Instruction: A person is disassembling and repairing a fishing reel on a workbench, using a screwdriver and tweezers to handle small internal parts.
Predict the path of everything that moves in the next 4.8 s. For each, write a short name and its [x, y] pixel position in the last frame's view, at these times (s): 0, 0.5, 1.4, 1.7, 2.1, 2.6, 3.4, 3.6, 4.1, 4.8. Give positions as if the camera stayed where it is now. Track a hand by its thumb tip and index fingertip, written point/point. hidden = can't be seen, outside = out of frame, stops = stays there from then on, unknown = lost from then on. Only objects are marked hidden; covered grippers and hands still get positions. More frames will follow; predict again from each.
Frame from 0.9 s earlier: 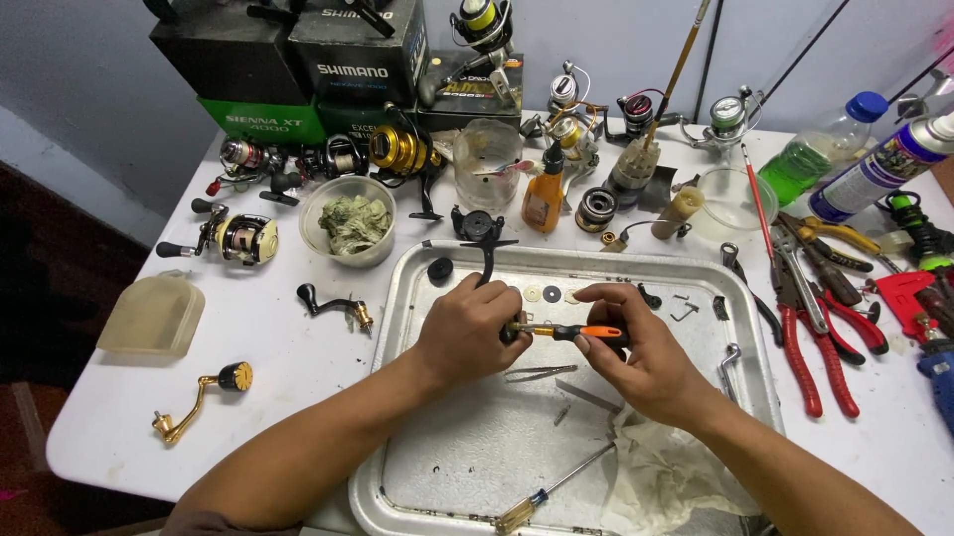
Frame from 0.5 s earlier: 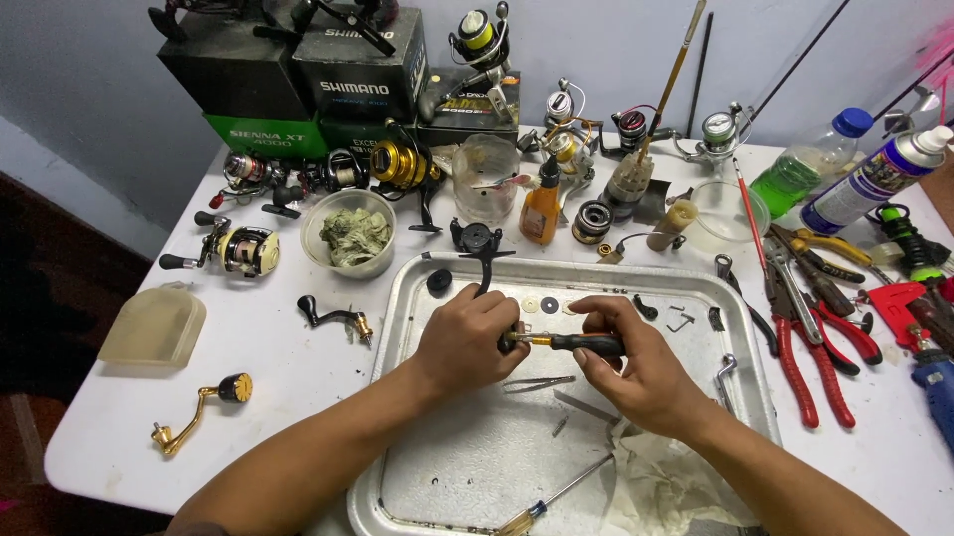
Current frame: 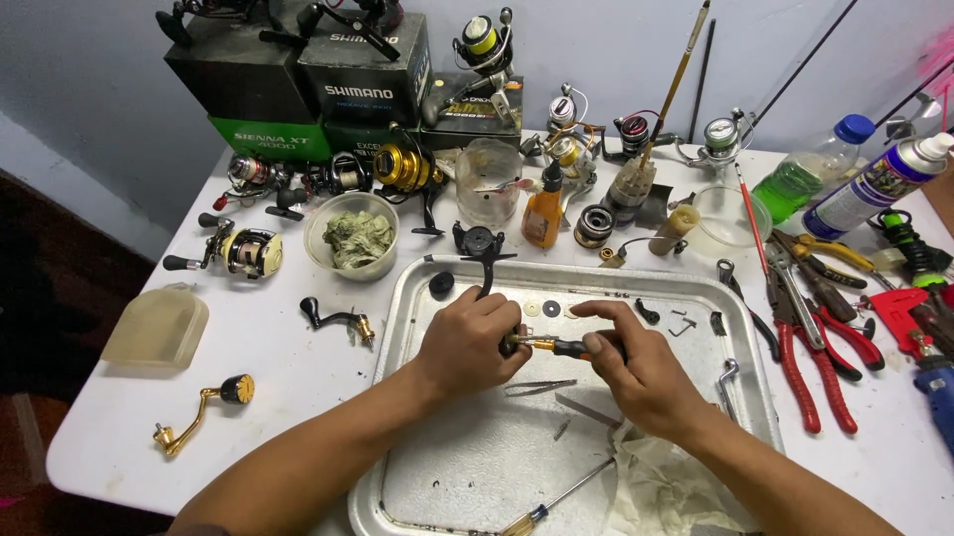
black spinning reel body: [501, 329] [500, 331] [511, 353] [511, 354] [512, 358] stops
orange and black screwdriver: [572, 348] [576, 348] [586, 355] [584, 356] [578, 363] [580, 369] [579, 360] stops
left hand: [523, 341]/[511, 334] [524, 332]/[509, 335] [538, 359]/[525, 350] [541, 367]/[524, 353] [538, 373]/[526, 351] stops
right hand: [587, 338]/[571, 316] [579, 359]/[572, 325] [586, 361]/[574, 343] [586, 362]/[573, 343] [592, 347]/[574, 353] [574, 360]/[573, 373] [594, 335]/[572, 367] [576, 354]/[571, 362] [592, 336]/[576, 354] [601, 341]/[577, 326]

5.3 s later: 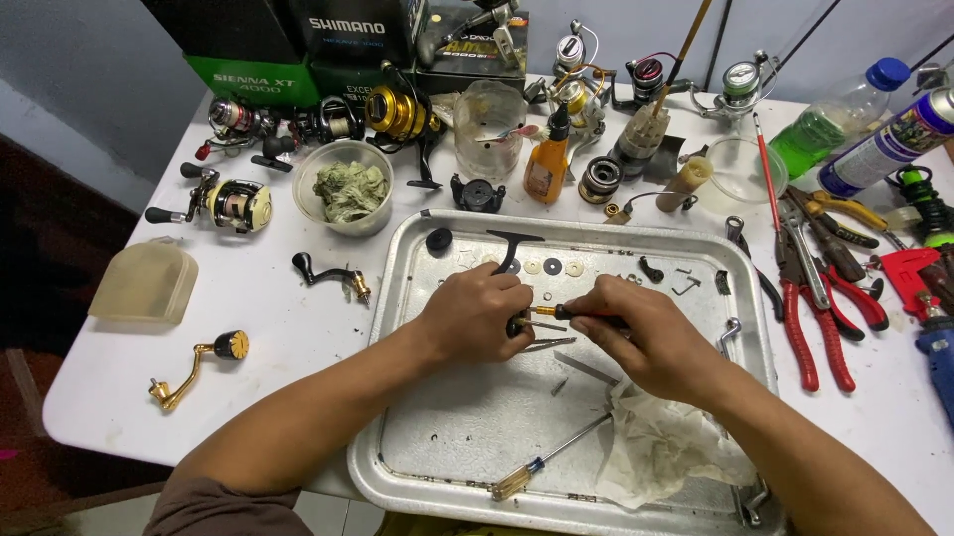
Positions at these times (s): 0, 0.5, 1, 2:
right hand: [578, 319]/[571, 311] [602, 293]/[581, 287] [576, 316]/[567, 310] [590, 302]/[569, 277]

